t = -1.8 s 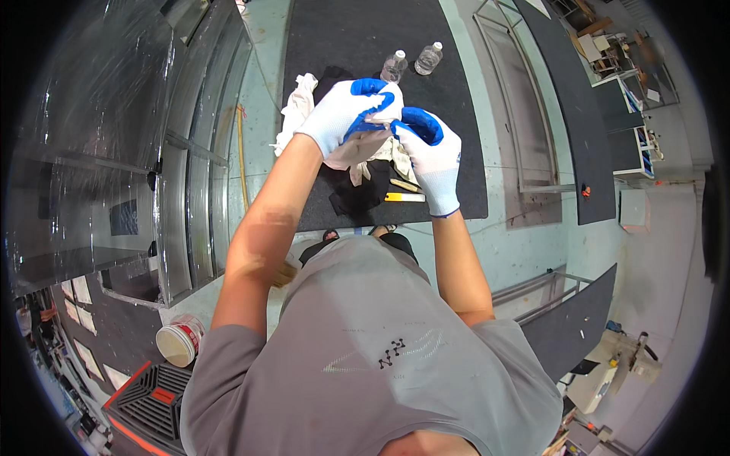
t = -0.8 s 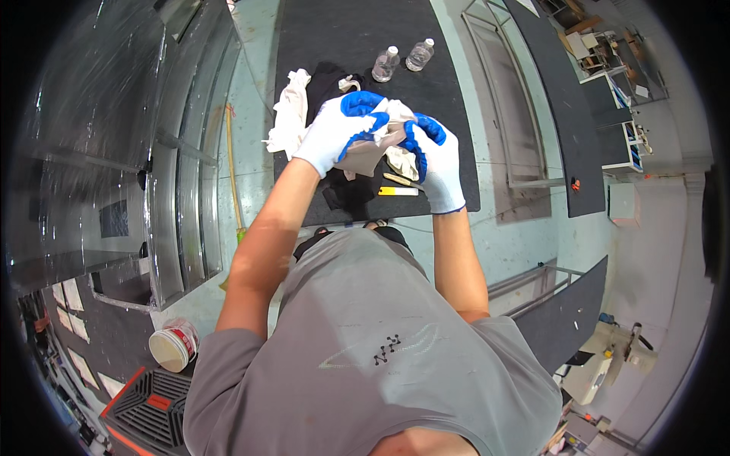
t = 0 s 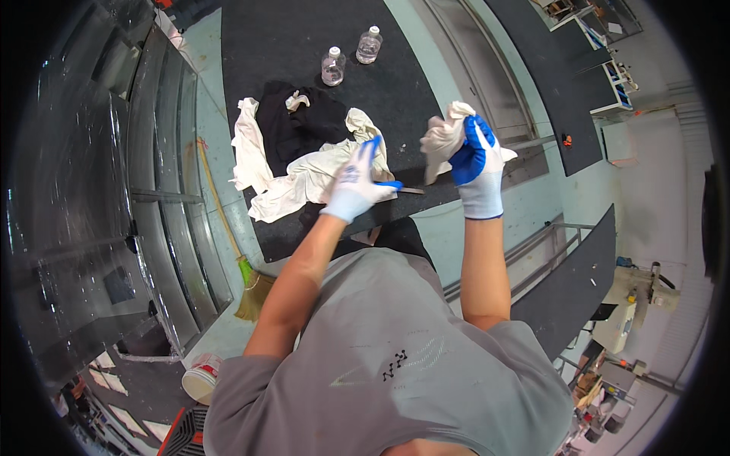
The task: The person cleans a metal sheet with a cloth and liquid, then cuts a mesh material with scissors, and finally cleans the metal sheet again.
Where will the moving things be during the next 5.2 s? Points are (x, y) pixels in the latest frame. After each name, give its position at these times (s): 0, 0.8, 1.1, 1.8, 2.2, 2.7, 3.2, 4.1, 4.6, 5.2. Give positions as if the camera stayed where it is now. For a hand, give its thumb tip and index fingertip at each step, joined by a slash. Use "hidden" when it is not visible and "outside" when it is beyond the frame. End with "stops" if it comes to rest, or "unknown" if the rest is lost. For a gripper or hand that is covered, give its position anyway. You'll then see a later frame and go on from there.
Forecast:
small off-white rag: (448, 136) (406, 138) (408, 135) (425, 81) (408, 113) stops
clear plastic bottle with white cap: (368, 46) (368, 46) (378, 46) (483, 124) (468, 135) (450, 101) (447, 120) (448, 103) (455, 117) (448, 131)
left hand: (396, 186)/(376, 140) (422, 207)/(404, 192) (409, 159)/(395, 150) (427, 71)/(415, 65) (389, 199)/(371, 184) (306, 242)/(295, 241) (295, 230)/(291, 236) (357, 188)/(350, 183) (349, 191)/(344, 187) (356, 186)/(351, 182)
right hand: (476, 120)/(457, 107) (368, 65)/(383, 45) (362, 61)/(363, 46) (469, 142)/(472, 124) (467, 158)/(467, 131) (460, 109)/(452, 92) (456, 119)/(453, 108) (454, 106)/(454, 93) (464, 122)/(462, 110) (457, 134)/(456, 122)

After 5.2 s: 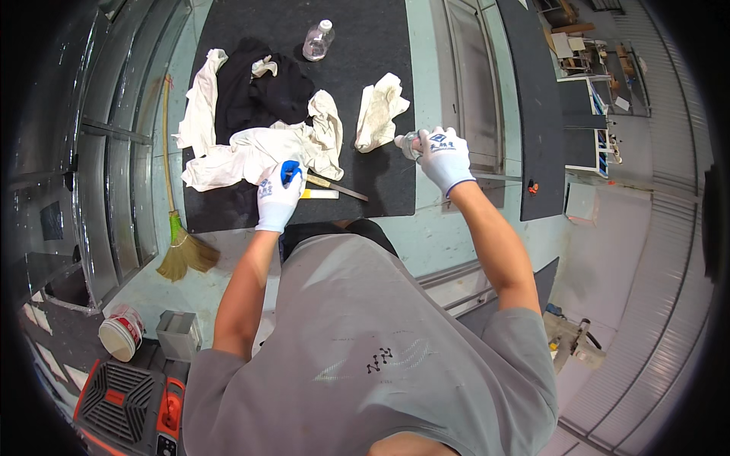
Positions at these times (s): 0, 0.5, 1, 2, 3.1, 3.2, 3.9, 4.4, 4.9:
small off-white rag: (380, 113) (382, 107) (373, 118) (370, 118) (380, 119) (380, 119) (368, 185) (242, 378) outside
clear plastic bottle with white cap: (414, 145) (438, 156) (435, 146) (441, 152) (460, 125) (457, 125) (380, 86) (382, 118) hidden
left hand: (298, 173)/(294, 168) (380, 146)/(377, 138) (340, 114)/(332, 105) (355, 108)/(343, 93) (322, 135)/(298, 128) (325, 137)/(300, 130) (347, 194)/(325, 184) (257, 337)/(231, 341) (191, 414)/(184, 412)
right hand: (423, 151)/(426, 137) (434, 174)/(445, 155) (423, 166)/(431, 147) (425, 170)/(434, 154) (412, 132)/(409, 122) (410, 134)/(408, 121) (356, 89)/(366, 66) (268, 220)/(258, 214) (125, 418)/(108, 411)

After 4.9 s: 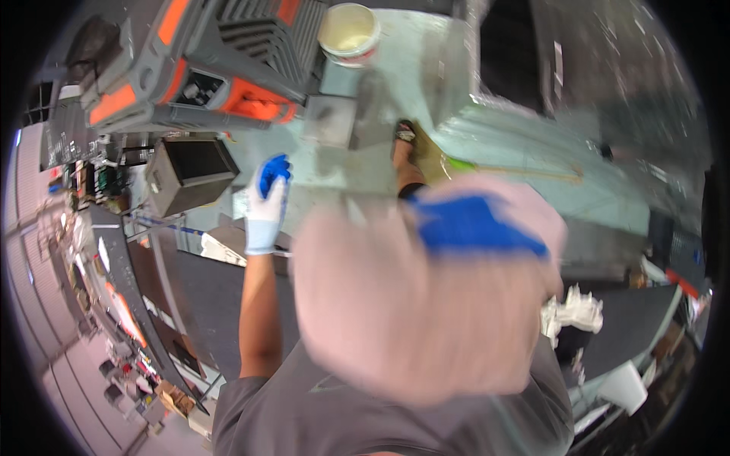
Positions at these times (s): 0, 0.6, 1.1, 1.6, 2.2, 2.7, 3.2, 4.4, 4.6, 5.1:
small off-white rag: (416, 308) hidden outside hidden outside hidden outside outside outside outside
left hand: (283, 180)/(283, 162) (316, 101)/(319, 112) outside outside/(342, 2) outside/(196, 0) outside (131, 18)/(133, 20) (159, 2)/(160, 3) stops

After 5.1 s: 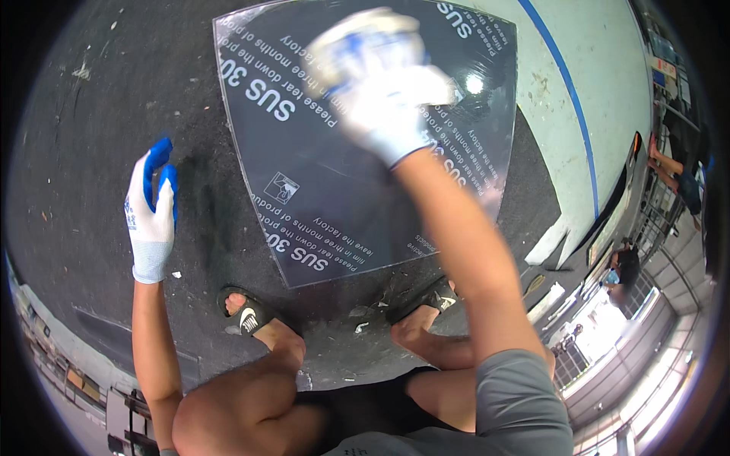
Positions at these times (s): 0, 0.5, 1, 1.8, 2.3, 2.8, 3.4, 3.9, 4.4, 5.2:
small off-white rag: (371, 51) (305, 17) (304, 97) (441, 147) (460, 202) (432, 223) (395, 249) (326, 276) (375, 256) (322, 73)
left hand: (167, 177)/(159, 148) (166, 173)/(156, 147) (223, 135)/(213, 105) (241, 168)/(225, 128) (291, 150)/(296, 109) (299, 135)/(312, 94) (297, 122)/(306, 82) (302, 124)/(311, 82) (308, 127)/(319, 88) (142, 144)/(137, 126)
right hand: (349, 87)/(350, 54) (300, 39)/(296, 9) (289, 138)/(282, 112) (414, 172)/(428, 140) (436, 208)/(456, 187) (483, 141)/(501, 116) (382, 243)/(399, 235) (319, 265)/(328, 263) (365, 251)/(374, 249) (236, 86)/(235, 55)

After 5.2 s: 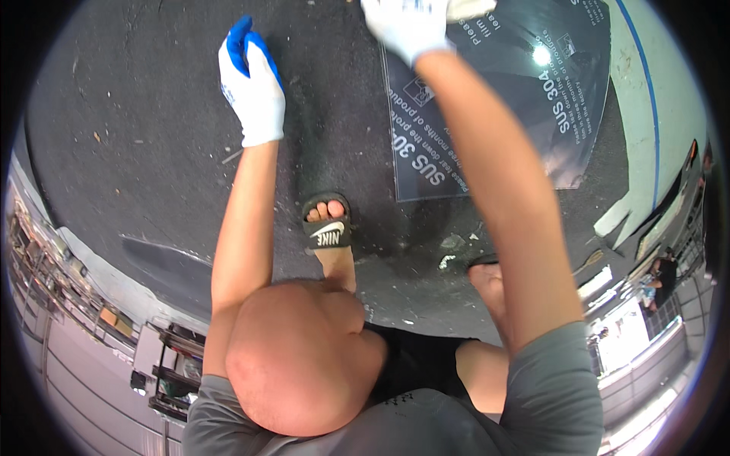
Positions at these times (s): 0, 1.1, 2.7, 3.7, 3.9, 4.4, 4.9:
small off-white rag: (462, 8) (519, 141) (585, 27) (553, 59) (546, 47) (448, 174) (446, 172)
left hand: (259, 38)/(250, 23) (276, 13)/outside (279, 2)/outside (264, 51)/(240, 23) (262, 37)/(238, 12) (260, 13)/outside (259, 10)/outside
right hand: (372, 2)/outside (493, 149)/(510, 125) (572, 15)/(584, 28) (521, 46)/(559, 65) (511, 27)/(557, 42) (395, 194)/(430, 161) (394, 198)/(434, 155)

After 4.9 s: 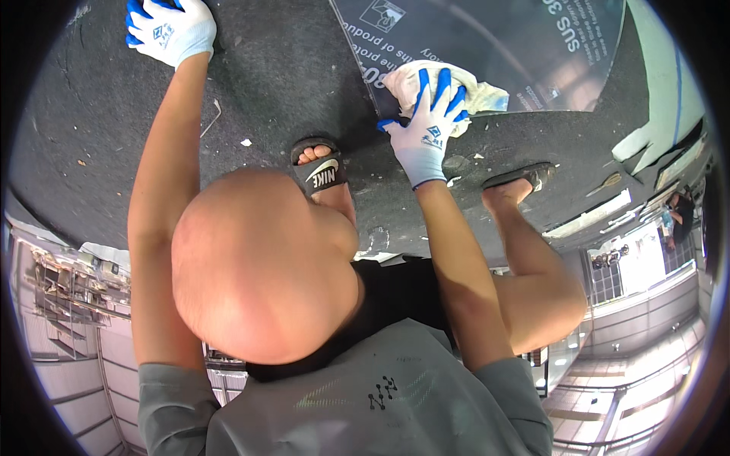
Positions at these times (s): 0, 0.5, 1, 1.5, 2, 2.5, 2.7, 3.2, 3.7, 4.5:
small off-white rag: (439, 91) (432, 93) (465, 67) (525, 57) (433, 33) (428, 30) (425, 50) (518, 45) (585, 44) (583, 53)
left hand: outside outside (156, 1)/outside outside (574, 84)/(581, 73) (564, 71)/(566, 62) (562, 77)/(567, 69) (585, 47)/(600, 29) (335, 105)/(313, 87) (367, 125)/(355, 119)
right hand: (386, 124)/(423, 74) (385, 131)/(413, 79) (427, 83)/(451, 55) (490, 42)/(518, 39) (388, 42)/(410, 9) (403, 55)/(411, 20) (407, 49)/(405, 15) (487, 66)/(509, 34) (558, 27)/(592, 29) (556, 44)/(590, 44)

